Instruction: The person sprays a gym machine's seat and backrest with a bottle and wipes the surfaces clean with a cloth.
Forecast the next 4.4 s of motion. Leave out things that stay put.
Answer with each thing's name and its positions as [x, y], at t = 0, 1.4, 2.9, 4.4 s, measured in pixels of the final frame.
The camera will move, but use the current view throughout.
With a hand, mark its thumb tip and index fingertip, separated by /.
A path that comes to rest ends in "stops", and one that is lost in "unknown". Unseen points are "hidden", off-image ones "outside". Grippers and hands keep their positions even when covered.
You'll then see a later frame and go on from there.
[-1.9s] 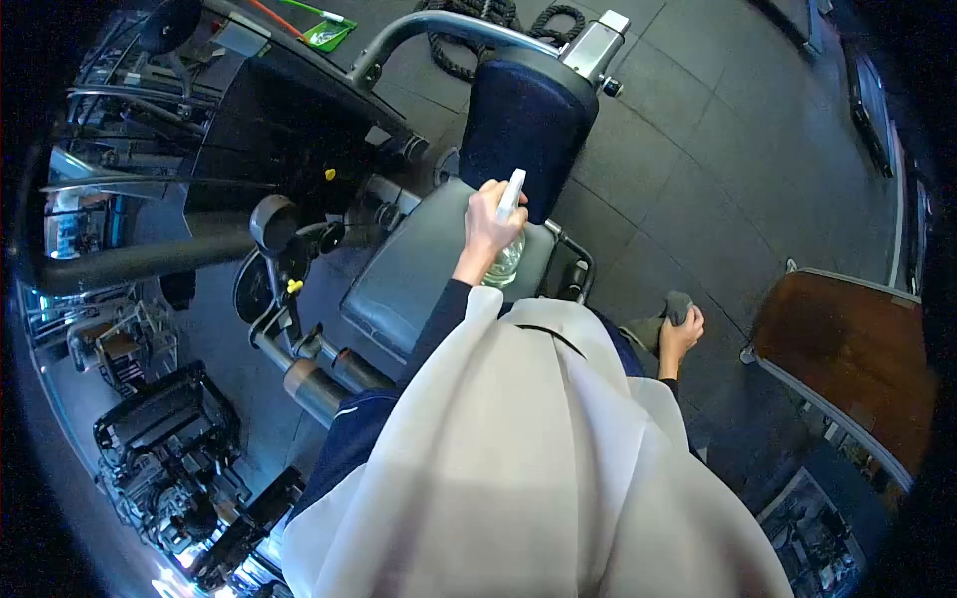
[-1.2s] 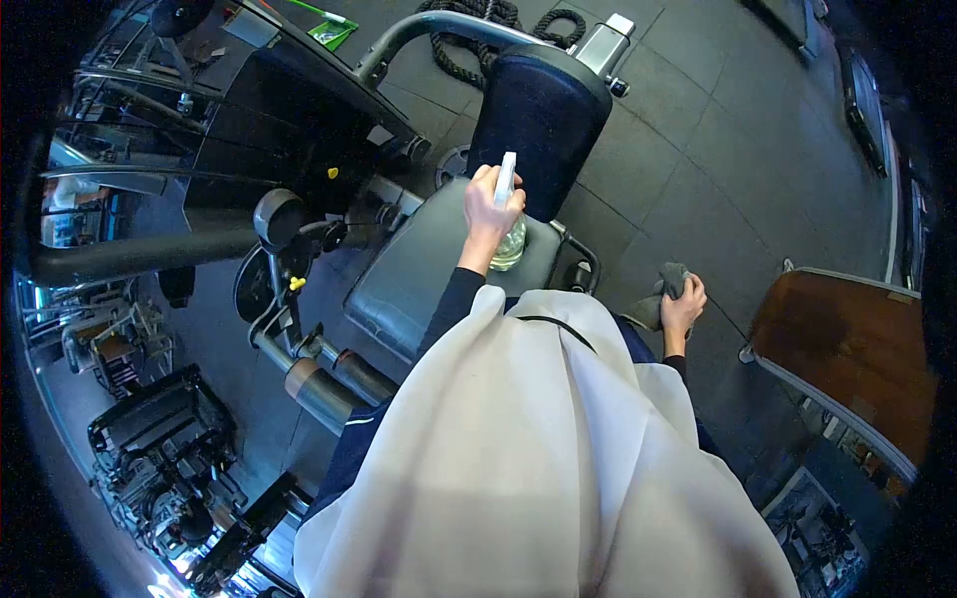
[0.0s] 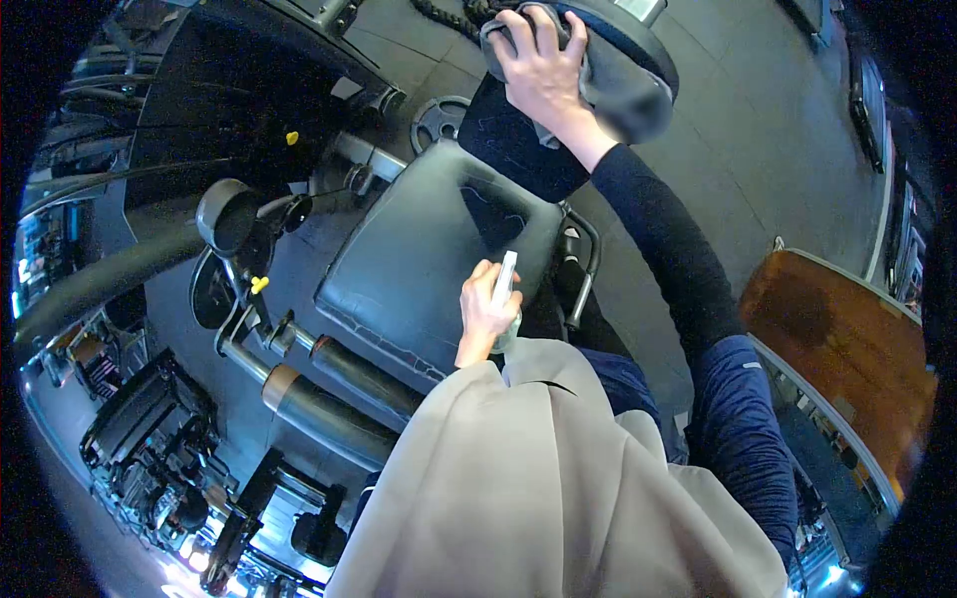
clear spray bottle with white nozzle: [504, 299] [491, 289] [495, 284] [528, 193]
gray cleaning cloth: [591, 75] [633, 164] [614, 106] [647, 234]
left hand: [513, 293]/[512, 281] [500, 284]/[501, 269] [504, 288]/[503, 273] [540, 194]/[538, 182]
right hand: [505, 53]/[500, 36] [609, 167]/[597, 149] [596, 105]/[587, 66] [661, 242]/[684, 220]

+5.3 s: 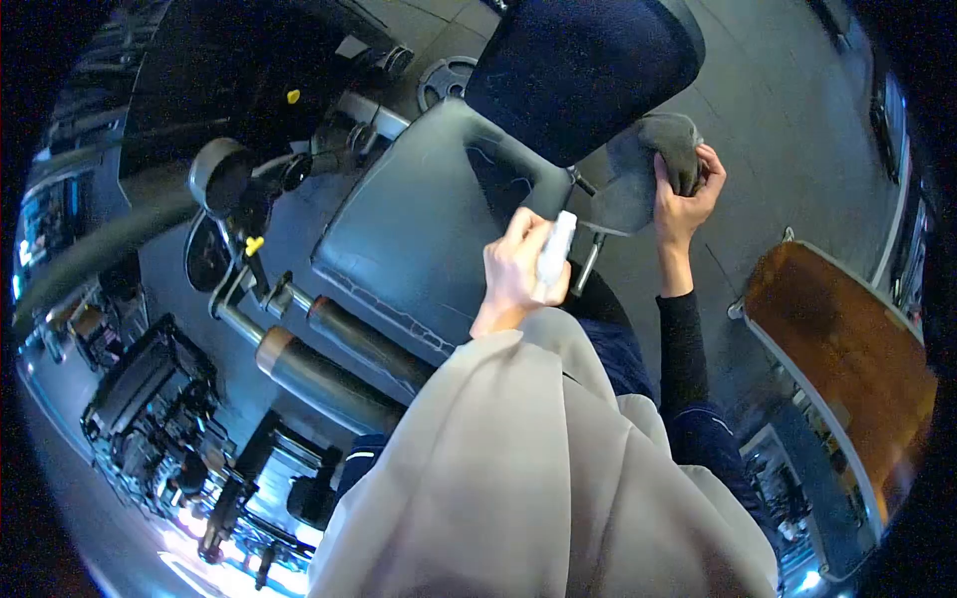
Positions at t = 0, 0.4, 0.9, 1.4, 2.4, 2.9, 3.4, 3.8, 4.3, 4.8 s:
clear spray bottle with white nozzle: [552, 260] [606, 330] [538, 380] [462, 335] [437, 248] [399, 305] [439, 321] [424, 200] [498, 101] [511, 106]
gray cleaning cloth: [652, 167] [658, 187] [643, 252] [586, 237] [534, 238] [558, 318] [580, 336] [532, 256] [590, 143] [589, 140]
left hand: [554, 253]/[559, 237] [610, 326]/[613, 310] [539, 377]/[545, 365] [469, 333]/[474, 318] [445, 256]/[454, 238] [410, 306]/[414, 288] [446, 326]/[457, 312] [428, 211]/[443, 192] [504, 107]/[516, 93] [522, 110]/[526, 100]
right hand: [656, 159]/[695, 149] [676, 179]/[713, 171] [663, 254]/[699, 248] [618, 230]/[647, 230] [558, 235]/[595, 228] [589, 315]/[616, 310] [609, 334]/[631, 333] [554, 251]/[583, 254] [611, 140]/[644, 159] [603, 139]/[638, 152]

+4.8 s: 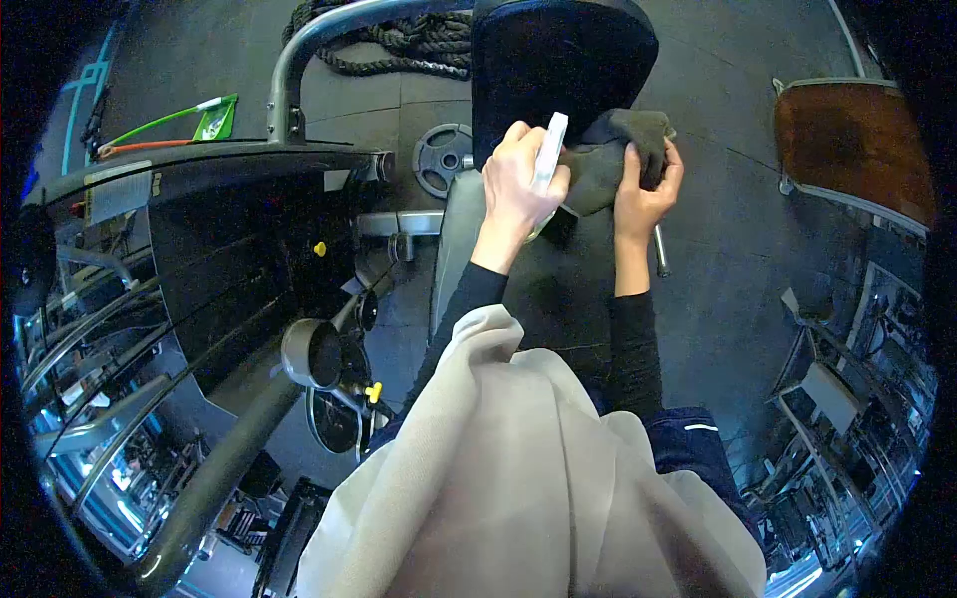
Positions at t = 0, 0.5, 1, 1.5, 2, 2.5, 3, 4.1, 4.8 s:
clear spray bottle with white nozzle: [546, 167] [512, 270] [501, 307] [503, 295] [503, 295] [510, 275] [502, 289] [619, 325] [609, 312]
gray cleaning cloth: [616, 154] [599, 83] [613, 91] [617, 91] [622, 107] [635, 92] [593, 89] [670, 90] [734, 160]
left hand: [556, 166]/[553, 155] [519, 273]/[517, 254] [511, 296]/[502, 286] [522, 295]/[500, 272] [521, 295]/[496, 273] [525, 287]/[505, 258] [522, 295]/[501, 267] [627, 317]/[610, 307] [617, 311]/[602, 300]
right hand: [627, 147]/[657, 138] [567, 60]/[614, 47] [574, 99]/[548, 83] [547, 89]/[560, 49] [600, 116]/[565, 86] [610, 84]/[652, 55] [547, 121]/[519, 109] [562, 110]/[546, 101] [731, 133]/[734, 105]

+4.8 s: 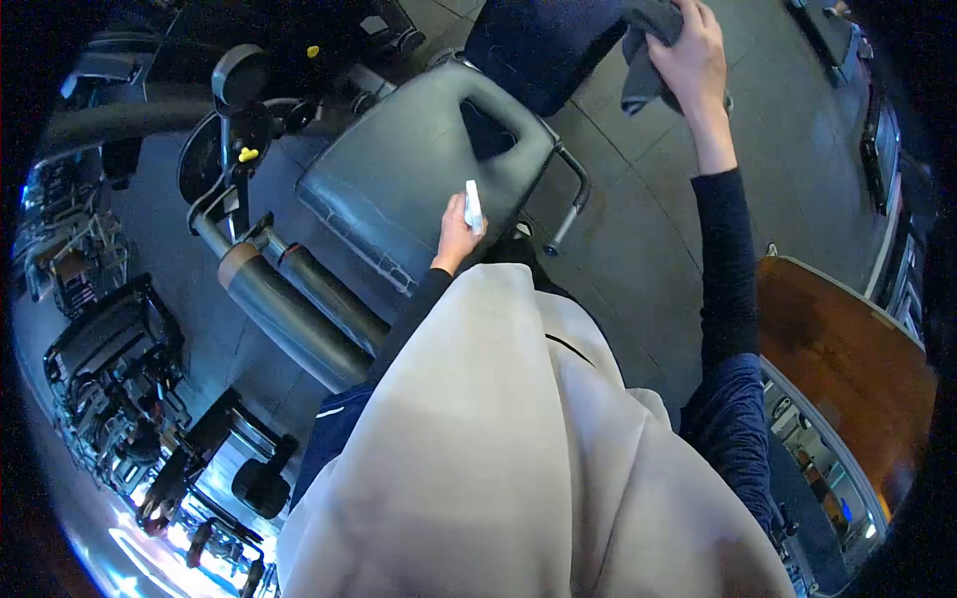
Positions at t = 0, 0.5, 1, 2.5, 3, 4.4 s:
clear spray bottle with white nozzle: [474, 211] [477, 194] [456, 142] [493, 46] [489, 31] [473, 41]
gray cleaning cloth: [652, 54] [591, 6] outside [613, 62] [619, 119] [572, 89]
left hand: [481, 217]/[475, 194] [489, 207]/[481, 183] [469, 159]/[462, 136] [510, 33]/[515, 27] [516, 16]/[519, 17] [495, 28]/[494, 26]
right hand: [655, 29]/outside [558, 8]/outside [584, 2]/outside [616, 64]/[630, 45] [637, 123]/[662, 115] [586, 83]/[618, 77]

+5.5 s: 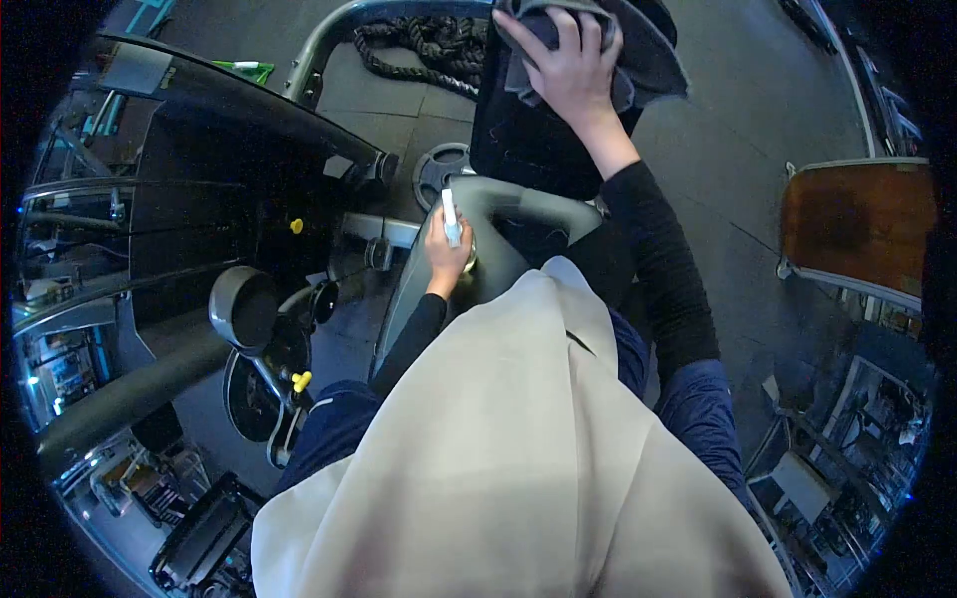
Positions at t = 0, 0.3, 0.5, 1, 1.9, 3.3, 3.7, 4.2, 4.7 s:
clear spray bottle with white nozzle: [456, 230] [456, 227] [457, 228] [457, 226] [459, 221] [460, 220] [460, 220] [470, 225] [522, 187]
gray cleaning cloth: [598, 52] [632, 70] [661, 94] [581, 26] [649, 78] [653, 92] [537, 52] [659, 118] [684, 188]
left hand: [464, 221]/[452, 205] [466, 223]/[451, 207] [467, 223]/[453, 206] [466, 221]/[454, 207] [469, 216]/[455, 202] [471, 215]/[458, 201] [472, 218]/[456, 201] [477, 214]/[471, 199] [531, 166]/[533, 160]
right hand: [528, 43]/[509, 5] [606, 86]/[600, 45] [647, 97]/[681, 73] [484, 35]/outside [622, 84]/[635, 55] [623, 91]/[636, 64] [486, 57]/[451, 46] [658, 120]/[675, 101] [701, 176]/[717, 171]

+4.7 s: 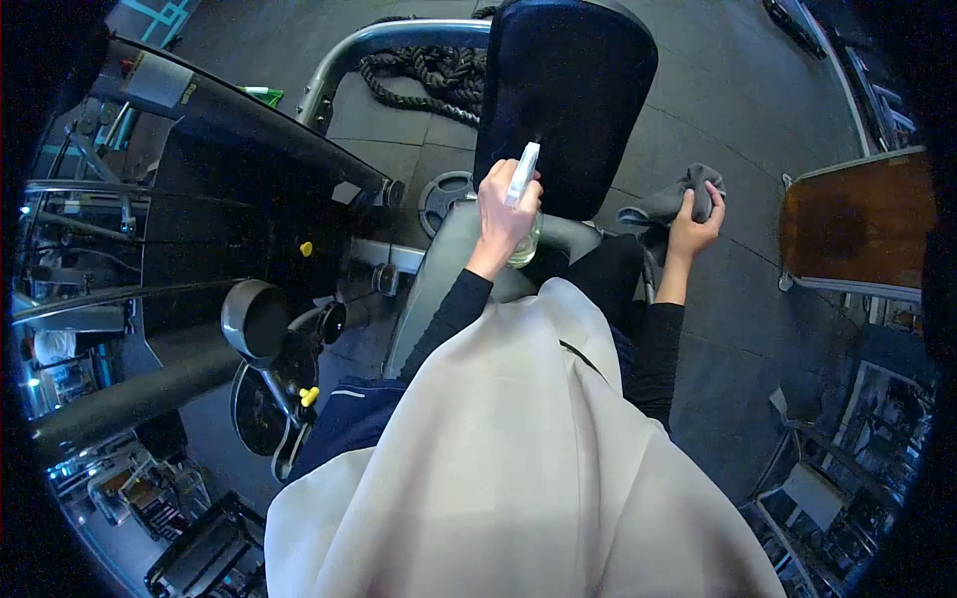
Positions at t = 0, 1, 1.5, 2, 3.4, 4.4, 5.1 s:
clear spray bottle with white nozzle: [522, 205] [518, 228] [537, 238] [486, 222] [476, 246] [477, 239] [477, 238]
gray cleaning cloth: [676, 200] [676, 205] [676, 205] [675, 205] [642, 147] [624, 140] [551, 104]
left hand: [530, 185]/[532, 180] [526, 219]/[524, 212] [548, 233]/[546, 224] [490, 205]/[489, 199] [484, 238]/[475, 226] [485, 230]/[477, 219] [486, 230]/[477, 221]
right hand: [691, 188]/[706, 182] [692, 186]/[722, 185] [691, 186]/[720, 185] [689, 187]/[729, 190] [647, 143]/[692, 132] [604, 164]/[607, 138] [528, 130]/[496, 119]

